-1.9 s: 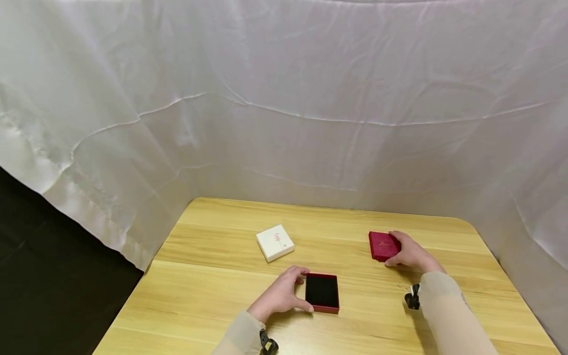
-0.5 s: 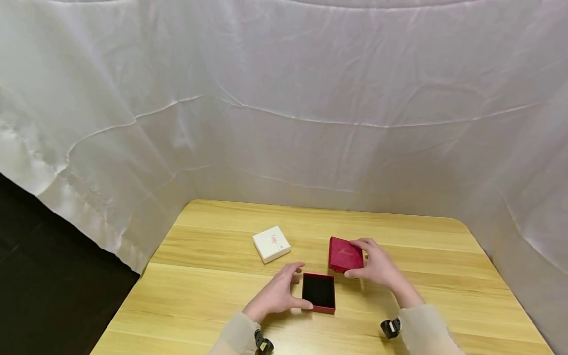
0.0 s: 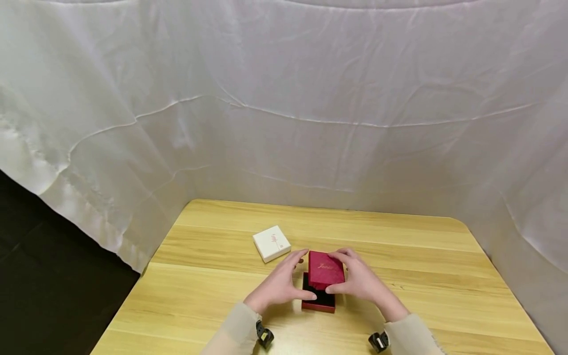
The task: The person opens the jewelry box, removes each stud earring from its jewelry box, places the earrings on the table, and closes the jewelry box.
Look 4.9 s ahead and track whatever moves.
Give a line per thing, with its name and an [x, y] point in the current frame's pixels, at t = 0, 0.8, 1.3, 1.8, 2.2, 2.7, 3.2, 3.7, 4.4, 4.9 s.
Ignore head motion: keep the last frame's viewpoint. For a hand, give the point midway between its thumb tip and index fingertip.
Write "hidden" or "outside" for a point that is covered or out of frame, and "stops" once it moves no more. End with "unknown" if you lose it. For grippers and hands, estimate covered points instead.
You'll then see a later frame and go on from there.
red jewelry box lid: [326, 269] [319, 279] [320, 285] [319, 287] stops
left hand: [314, 271] [311, 277] [312, 284] [311, 285] [310, 285] [310, 288] [310, 292] [310, 292] [309, 284] [310, 289]
right hand: [328, 271] [326, 279] [328, 285] stops

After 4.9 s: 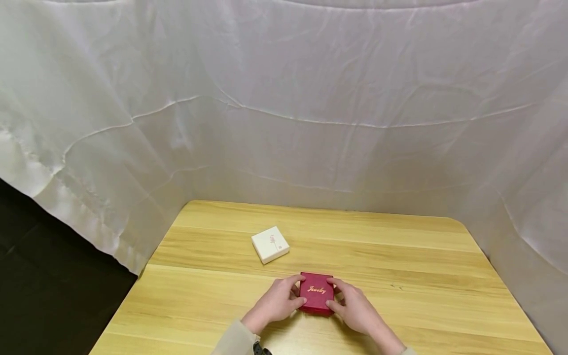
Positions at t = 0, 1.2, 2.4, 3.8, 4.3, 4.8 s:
red jewelry box lid: [317, 292] [358, 279] [371, 280] stops
red jewelry box base: [316, 313] [358, 298] [372, 299] hidden hidden hidden
left hand: [309, 290] [346, 279] [358, 282] [269, 248] [257, 244] [258, 242]
right hand: [327, 290] [371, 279] [383, 279] [319, 258] [302, 243] [296, 240]

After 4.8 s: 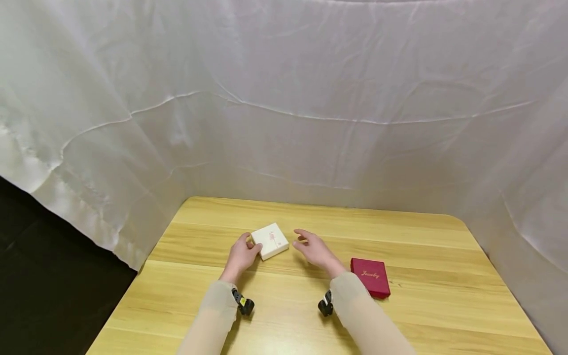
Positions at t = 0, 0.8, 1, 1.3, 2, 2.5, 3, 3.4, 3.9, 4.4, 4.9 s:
white jewelry box lid: [270, 241] [276, 246] [277, 248] [281, 248] [294, 261] [298, 272] [302, 278] [304, 281] stops
left hand: [257, 239] [263, 242] [265, 244] [269, 243] [282, 254] [285, 267] [289, 273] [290, 278] [290, 280] [289, 278] [293, 282]
right hand: [296, 237] [290, 238] [290, 241] [294, 241] [309, 254] [313, 267] [317, 273] [318, 276] [318, 278] [318, 278] [312, 281]

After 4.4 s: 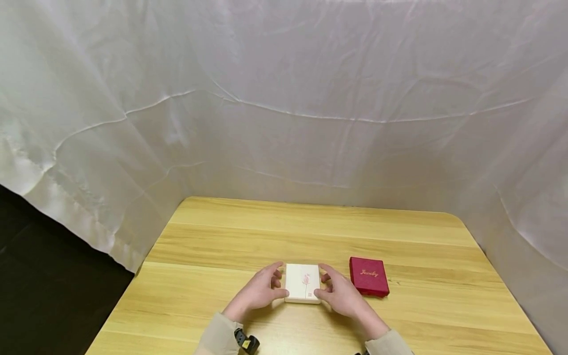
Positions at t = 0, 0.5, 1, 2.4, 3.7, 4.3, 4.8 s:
white jewelry box lid: [303, 282] [302, 283] [302, 282] [302, 281] [303, 280] [299, 275] [289, 269]
left hand: [288, 278] [292, 282] [293, 280] [295, 282] [296, 279] [291, 274] [281, 269]

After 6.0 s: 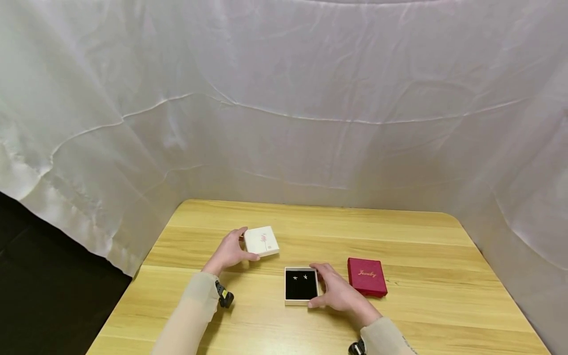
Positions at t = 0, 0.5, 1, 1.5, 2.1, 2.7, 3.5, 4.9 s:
left hand: [255, 242] [256, 242] [255, 243] [254, 243] [254, 240] [278, 256] [298, 279] [296, 279]

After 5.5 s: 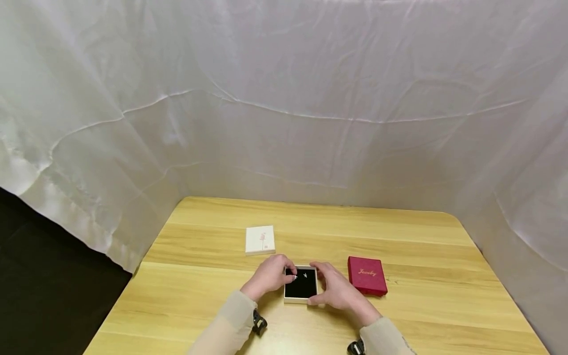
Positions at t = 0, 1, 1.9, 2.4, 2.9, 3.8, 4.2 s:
small stud earring: [295, 276] [294, 278] [258, 274] [238, 273] [233, 270] [233, 267] hidden
left hand: [297, 277] [295, 281] [260, 274] [239, 274] [234, 272] [236, 268] [238, 264]

